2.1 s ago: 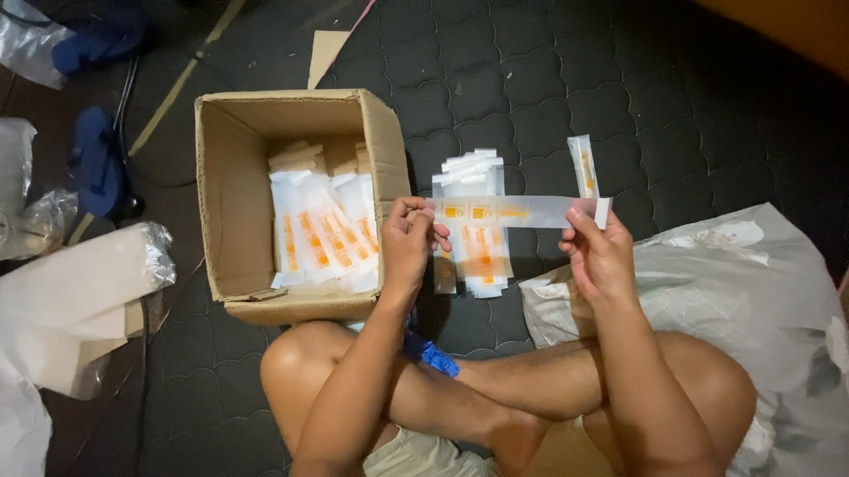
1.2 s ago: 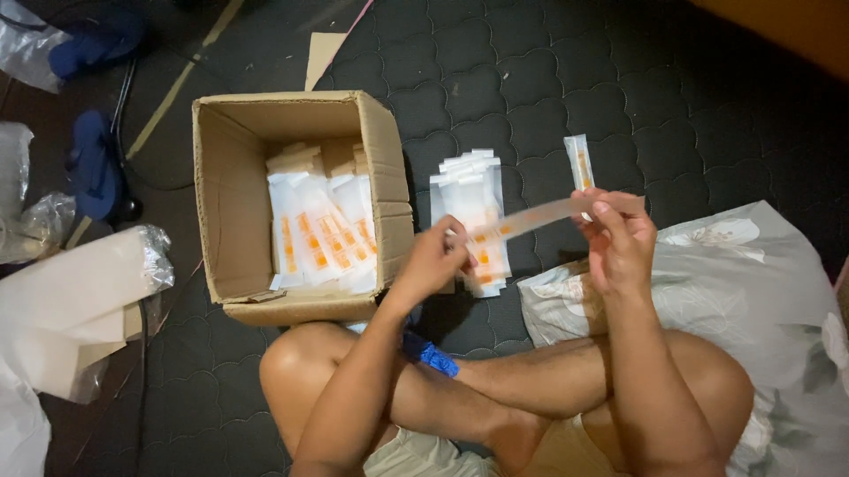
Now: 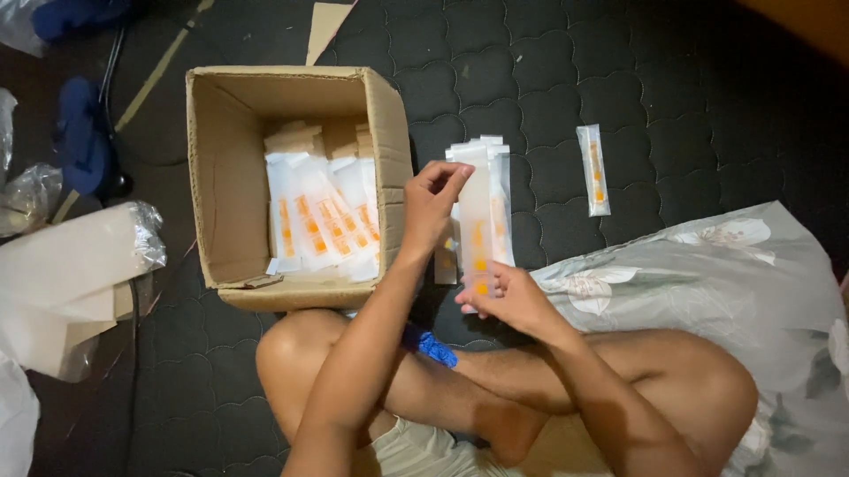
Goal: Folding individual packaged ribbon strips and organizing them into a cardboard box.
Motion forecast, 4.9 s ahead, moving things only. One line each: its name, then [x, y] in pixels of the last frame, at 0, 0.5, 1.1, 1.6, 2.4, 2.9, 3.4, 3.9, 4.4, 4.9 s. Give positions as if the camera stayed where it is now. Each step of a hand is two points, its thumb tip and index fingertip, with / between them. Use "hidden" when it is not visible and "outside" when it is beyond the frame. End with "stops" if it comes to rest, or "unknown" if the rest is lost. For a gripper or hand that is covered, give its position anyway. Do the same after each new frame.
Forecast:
translucent strip packet with orange print: [476, 228] [474, 235] [473, 238] [480, 249] [501, 255] [464, 234] [464, 233] [476, 221] [541, 221] [537, 243]
left hand: [471, 168]/[470, 170] [478, 172]/[477, 169] [467, 166]/[466, 164] [479, 195]/[480, 194] [503, 217]/[504, 211] [456, 171]/[455, 174] [454, 167]/[455, 170] [438, 176]/[438, 179] [457, 224]/[457, 221] [484, 244]/[489, 242]
right hand: [463, 303]/[463, 280] [453, 305]/[450, 297] [481, 301]/[455, 292] [471, 307]/[480, 299] [513, 233]/[497, 231] [478, 273]/[467, 269] [478, 291]/[469, 291] [506, 272]/[532, 250] [588, 225]/[588, 224] [509, 238]/[515, 241]

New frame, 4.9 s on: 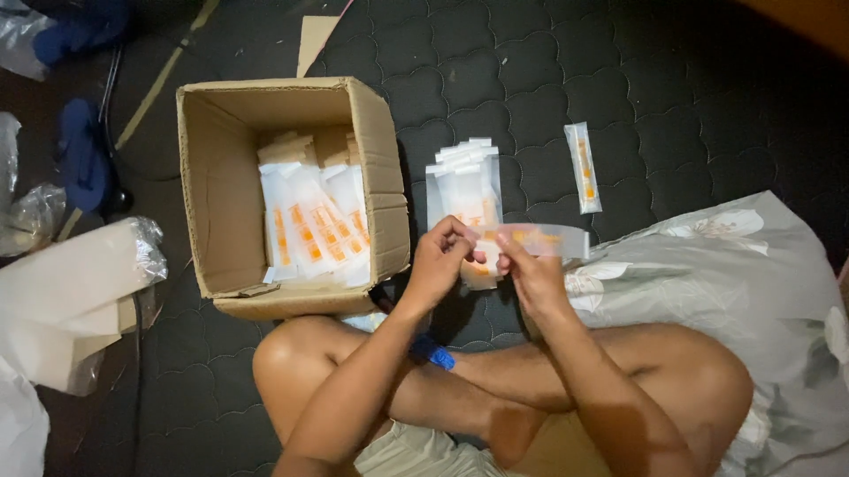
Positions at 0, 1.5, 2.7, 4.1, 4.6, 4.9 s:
translucent strip packet with orange print: [527, 240] [508, 212] [502, 256] [459, 237] stops
left hand: [473, 242]/[479, 240] [422, 215]/[426, 213] [490, 244]/[494, 224] [447, 169]/[448, 165] stops
right hand: [499, 236]/[505, 238] [572, 213]/[571, 204] [507, 240]/[515, 218] [454, 304]/[454, 295] stops

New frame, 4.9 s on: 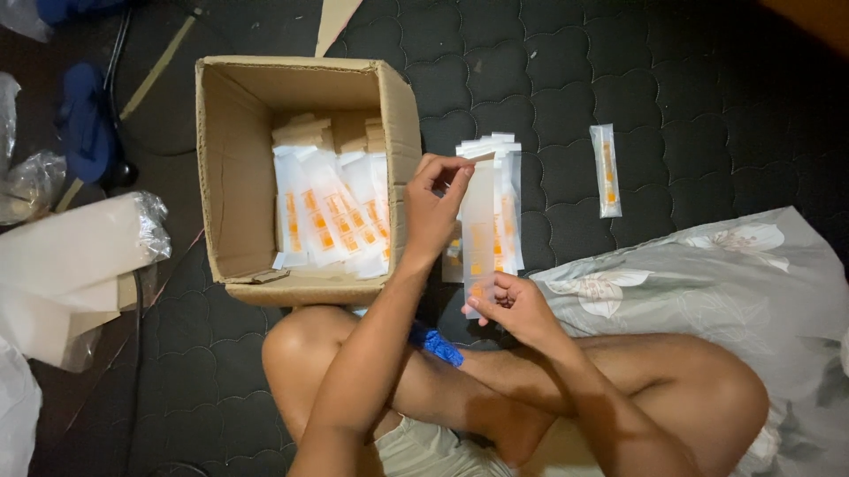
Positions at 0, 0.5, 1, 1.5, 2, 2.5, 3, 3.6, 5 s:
translucent strip packet with orange print: [479, 236] [502, 209] [589, 252] [530, 214] [522, 210] [523, 208] [525, 203] [539, 258] [484, 238]
left hand: [470, 166]/[471, 163] [439, 178]/[444, 168] [515, 237]/[517, 233] [451, 207]/[454, 202] [445, 204]/[447, 202] [444, 203]/[447, 201] [448, 202]/[453, 198] [498, 254]/[508, 240] [487, 172]/[485, 168]
right hand: [469, 302]/[468, 296] [546, 252]/[549, 245] [522, 249]/[526, 250] [590, 219]/[599, 219] [606, 216]/[612, 211] [607, 214]/[611, 211] [600, 218]/[609, 209] [559, 229]/[563, 216] [479, 299]/[478, 287]

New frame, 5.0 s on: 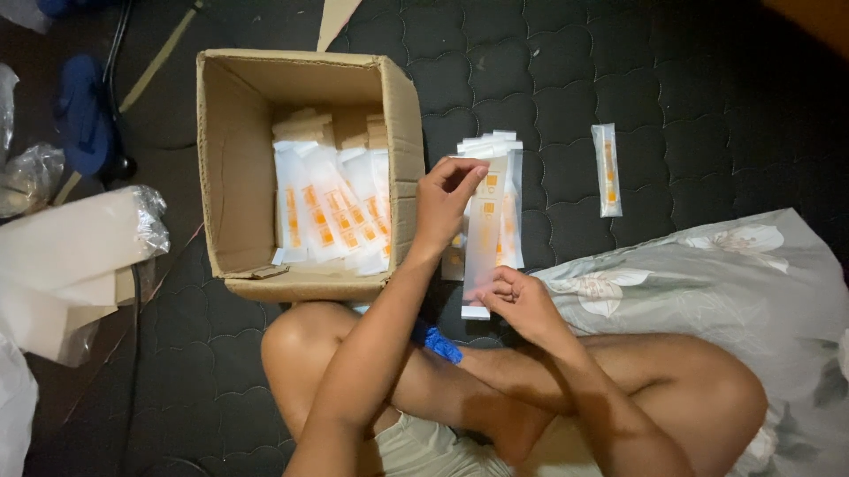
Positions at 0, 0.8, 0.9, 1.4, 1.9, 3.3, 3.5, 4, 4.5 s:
translucent strip packet with orange print: [484, 236] [489, 236] [499, 238] [524, 243] [491, 227] stops
left hand: [488, 169]/[486, 165] [480, 182]/[478, 171] [487, 198]/[483, 178] [507, 212]/[521, 203] [487, 175]/[483, 176] [472, 197]/[463, 178] [495, 197]/[485, 165] [299, 195]/[290, 170] [296, 200]/[295, 186]
right hand: [478, 297]/[477, 285] [495, 289]/[496, 282] [514, 279]/[517, 273] [571, 242]/[530, 233] [510, 256]/[490, 254] [484, 297]/[484, 284] [490, 287]/[491, 274] [341, 225]/[334, 216] [328, 201]/[337, 204]

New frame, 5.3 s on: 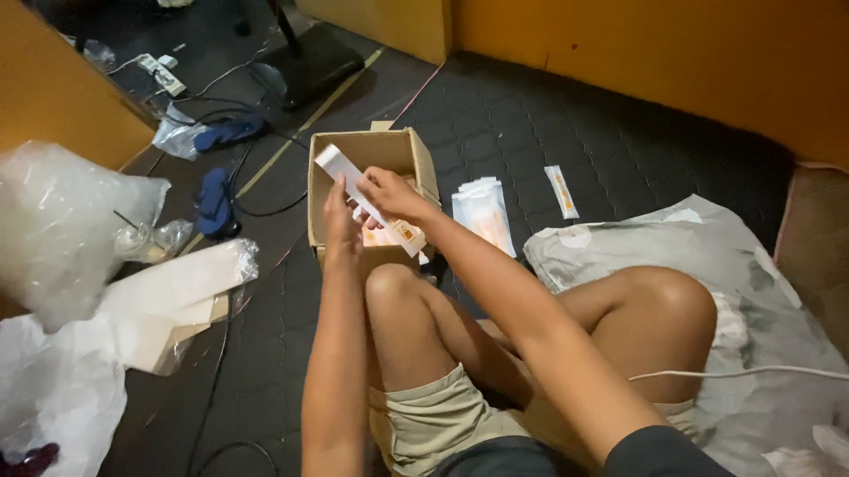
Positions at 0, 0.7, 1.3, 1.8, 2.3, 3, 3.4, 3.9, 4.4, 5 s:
translucent strip packet with orange print: [370, 200] [376, 207] [437, 177] [478, 192] [493, 182] [499, 185] [515, 176] [500, 190] [494, 188] [516, 198]
left hand: [341, 173]/[351, 175] [350, 183]/[351, 182] [414, 168]/[416, 166] [444, 184]/[445, 187] [447, 182]/[450, 184] [455, 183]/[459, 186] [468, 176]/[471, 179] [452, 191]/[455, 192] [450, 186]/[448, 186] [483, 225]/[481, 218]
right hand: [355, 179]/[356, 190] [366, 194]/[367, 200] [452, 172]/[451, 170] [504, 194]/[508, 188] [542, 172]/[544, 167] [516, 189]/[520, 187] [534, 180]/[534, 183] [520, 188]/[524, 189] [535, 187]/[534, 188] [543, 174]/[540, 176]

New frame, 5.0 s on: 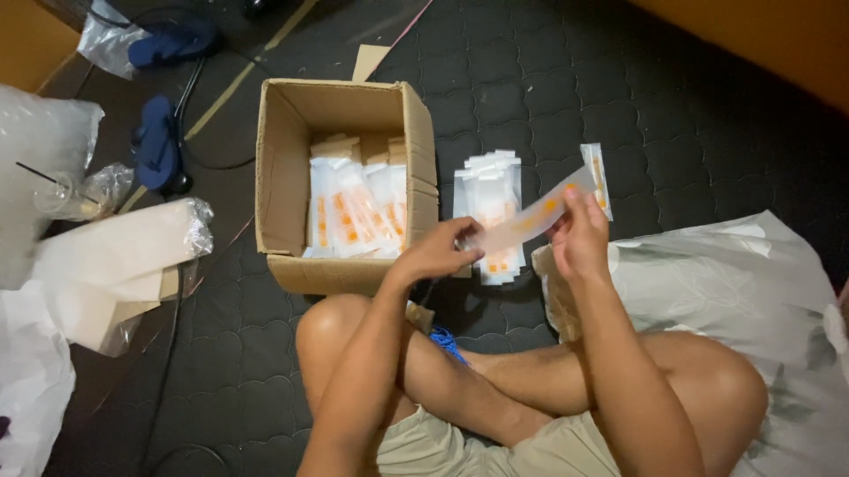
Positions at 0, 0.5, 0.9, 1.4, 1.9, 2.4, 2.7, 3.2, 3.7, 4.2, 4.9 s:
translucent strip packet with orange print: [531, 219] [481, 231] [482, 231] [480, 235] [480, 235] [507, 218] [556, 251] [542, 230] [519, 217] stops
left hand: [480, 254]/[479, 238] [488, 192]/[486, 193] [477, 166]/[475, 168] [473, 172]/[474, 174] [470, 171]/[471, 173] [438, 200]/[443, 197] [495, 245]/[498, 243] [465, 230]/[470, 229] [440, 215]/[446, 212] stops
right hand: [574, 191]/[570, 190] [486, 237]/[488, 233] [489, 291]/[487, 281] [487, 297]/[486, 287] [491, 295]/[489, 287] [576, 229]/[577, 230] [508, 249]/[511, 244] [538, 235]/[543, 231] [567, 226]/[570, 224] stops

